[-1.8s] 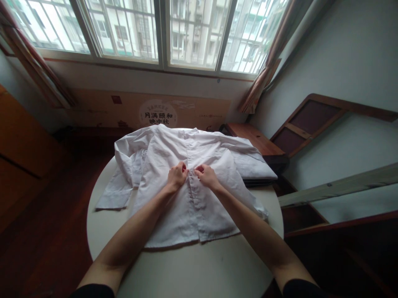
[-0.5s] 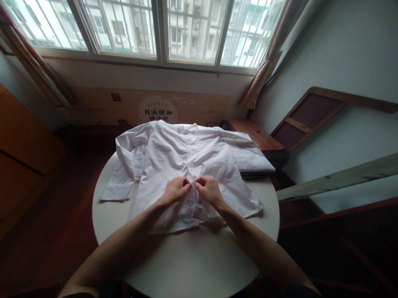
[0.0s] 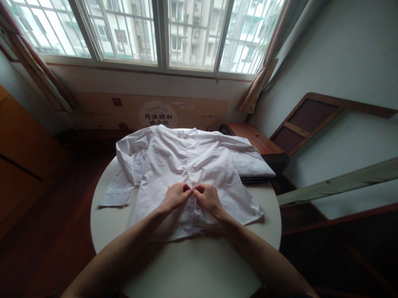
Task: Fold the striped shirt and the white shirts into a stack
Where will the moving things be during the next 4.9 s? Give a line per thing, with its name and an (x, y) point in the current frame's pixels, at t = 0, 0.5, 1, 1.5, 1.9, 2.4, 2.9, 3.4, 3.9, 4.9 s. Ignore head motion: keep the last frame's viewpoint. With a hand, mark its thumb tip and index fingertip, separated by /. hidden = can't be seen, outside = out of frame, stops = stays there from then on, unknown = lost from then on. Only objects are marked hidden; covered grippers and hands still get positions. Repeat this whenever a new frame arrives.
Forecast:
left hand: (192, 190)/(191, 193) (191, 192)/(192, 195) (192, 194)/(192, 197) (194, 188)/(192, 193) (190, 189)/(191, 193) (189, 190)/(190, 195) (189, 214)/(192, 197) (175, 221)/(181, 223) (178, 240)/(181, 243) (149, 126)/(151, 132)
right hand: (194, 190)/(192, 191) (195, 190)/(193, 192) (193, 193)/(191, 194) (193, 192)/(191, 194) (193, 191)/(192, 194) (192, 191)/(192, 195) (200, 214)/(196, 192) (216, 226)/(215, 226) (220, 231)/(216, 235) (196, 155)/(180, 160)

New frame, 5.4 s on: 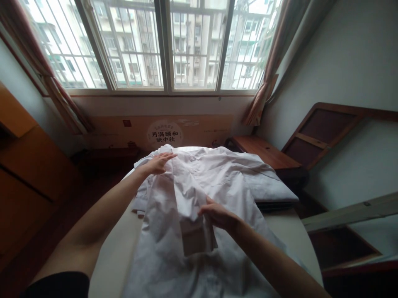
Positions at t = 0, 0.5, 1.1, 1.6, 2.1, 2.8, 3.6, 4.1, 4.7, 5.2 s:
white button-up shirt: (202, 209) (200, 204) (198, 202) (195, 196) (195, 198) (197, 198) (199, 203) (201, 204) (202, 201) (202, 205)
left hand: (163, 167)/(175, 155) (183, 153)/(179, 159) (171, 156)/(173, 157) (163, 140)/(166, 142) (150, 147)/(149, 150) (164, 146)/(163, 143) (168, 165)/(159, 156) (189, 182)/(186, 170) (193, 174)/(194, 169) (193, 180)/(206, 189)
right hand: (200, 211)/(193, 198) (207, 211)/(204, 206) (198, 217)/(194, 221) (219, 181)/(216, 176) (210, 183)/(205, 181) (198, 230)/(194, 239) (187, 259)/(186, 225) unknown

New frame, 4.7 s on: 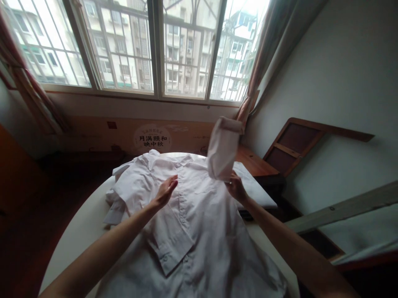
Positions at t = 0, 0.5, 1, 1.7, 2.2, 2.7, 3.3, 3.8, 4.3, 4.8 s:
left hand: (178, 182)/(179, 177) (175, 189)/(189, 199) (191, 285)/(200, 267) (202, 264)/(216, 256) (204, 283)/(206, 247) (174, 215)/(174, 216) (159, 222)/(165, 212) (167, 261)/(176, 271) (177, 259)/(181, 231) (178, 259)/(174, 233)
right hand: (227, 174)/(222, 175) (224, 188)/(217, 177) (220, 189)/(213, 188) (235, 177)/(233, 177) (203, 192)/(190, 184) (215, 192)/(209, 185) (240, 169)/(237, 167) (226, 178)/(226, 171) (213, 180)/(213, 169) (225, 179)/(227, 175)

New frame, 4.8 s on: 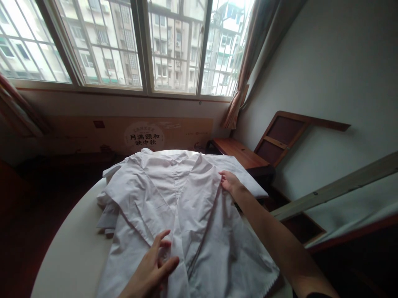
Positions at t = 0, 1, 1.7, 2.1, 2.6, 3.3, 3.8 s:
left hand: (176, 256)/(171, 231) (162, 244)/(175, 225) (182, 278)/(186, 234) (182, 278)/(183, 231) (181, 278)/(183, 231) (131, 167)/(125, 162) (134, 166)/(127, 167)
right hand: (220, 173)/(221, 169) (204, 153)/(204, 148) (196, 162)/(201, 154) (187, 201)/(184, 184) (196, 167)/(201, 158) (146, 252)/(132, 222) outside

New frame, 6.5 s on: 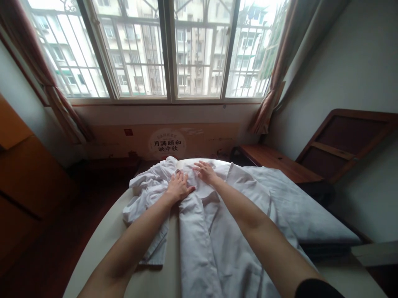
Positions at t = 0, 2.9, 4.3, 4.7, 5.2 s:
white button-up shirt: (223, 223) (220, 261) (209, 222) (209, 222) (208, 231)
left hand: (194, 188)/(187, 174) (209, 185)/(202, 178) (210, 173)/(211, 165) (210, 179)/(210, 172) (205, 197)/(202, 183)
right hand: (198, 174)/(192, 170) outside (207, 182)/(210, 174) (211, 180)/(212, 173) (210, 217)/(208, 198)

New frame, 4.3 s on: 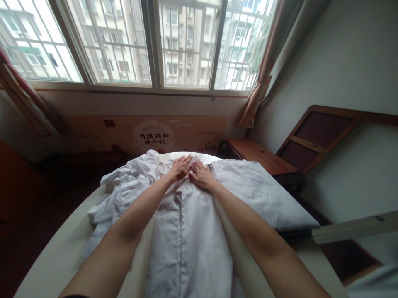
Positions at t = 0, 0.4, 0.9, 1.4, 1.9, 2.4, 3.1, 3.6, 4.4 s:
white button-up shirt: (188, 215) (188, 216) (186, 225) (189, 251) (186, 273) outside (191, 241) (189, 237) (191, 249)
left hand: (192, 167)/(193, 158) (191, 173)/(191, 165) (184, 191)/(184, 177) (185, 225)/(191, 203) outside unknown
right hand: (188, 175)/(192, 167) (192, 173)/(194, 166) (187, 211)/(188, 192) outside outside unknown

